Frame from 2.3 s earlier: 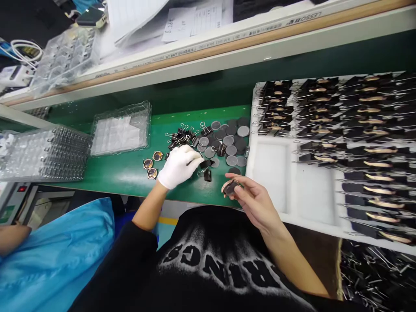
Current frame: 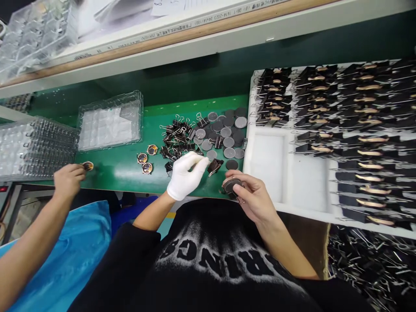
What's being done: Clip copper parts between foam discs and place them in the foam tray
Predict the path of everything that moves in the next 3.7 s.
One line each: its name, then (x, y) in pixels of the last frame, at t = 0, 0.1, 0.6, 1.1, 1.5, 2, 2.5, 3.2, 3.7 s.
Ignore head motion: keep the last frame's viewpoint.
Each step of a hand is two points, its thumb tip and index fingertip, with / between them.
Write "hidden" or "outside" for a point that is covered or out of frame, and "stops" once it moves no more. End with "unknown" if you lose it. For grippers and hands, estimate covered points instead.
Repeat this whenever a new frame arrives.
dark grey foam disc: (232, 185) (228, 189) (229, 199) (237, 186) (235, 192) (320, 174) (326, 161) (290, 195) (315, 160)
copper ring part: (229, 185) (225, 188) (228, 200) (234, 186) (235, 193) (319, 175) (324, 161) (290, 195) (315, 160)
black binder clip: hidden hidden hidden (248, 185) (245, 191) (329, 183) (342, 168) (302, 197) (331, 164)
black binder clip: (214, 166) (221, 174) (223, 192) (221, 180) (226, 193) (300, 170) (305, 156) (270, 191) (296, 159)
left hand: (207, 158)/(206, 166) (212, 164)/(212, 173) (221, 211)/(193, 195) (215, 188)/(198, 191) (219, 201)/(200, 198) (230, 189)/(230, 177) (243, 200)/(239, 191) (275, 190)/(275, 189) (242, 189)/(244, 175)
right hand: (230, 185)/(228, 180) (224, 189)/(223, 185) (226, 204)/(221, 202) (234, 188)/(231, 183) (231, 195)/(226, 190) (319, 176)/(321, 174) (324, 161)/(313, 158) (283, 203)/(283, 182) (323, 162)/(321, 158)

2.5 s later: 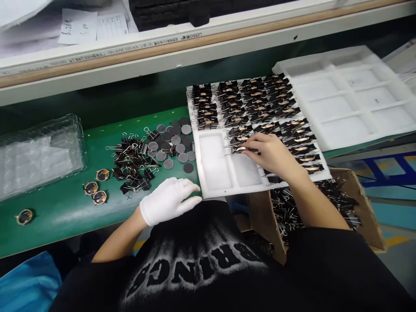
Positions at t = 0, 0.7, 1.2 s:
dark grey foam disc: (247, 149) (230, 181) (243, 150)
copper ring part: (246, 149) (230, 181) (243, 150)
black binder clip: (255, 152) (236, 180) (251, 150)
black binder clip: (240, 148) (223, 183) (235, 152)
left hand: (199, 198)/(198, 192) (218, 181)/(221, 180) (197, 189)/(197, 176)
right hand: (245, 149)/(240, 149) (227, 190)/(223, 173) (247, 150)/(246, 148)

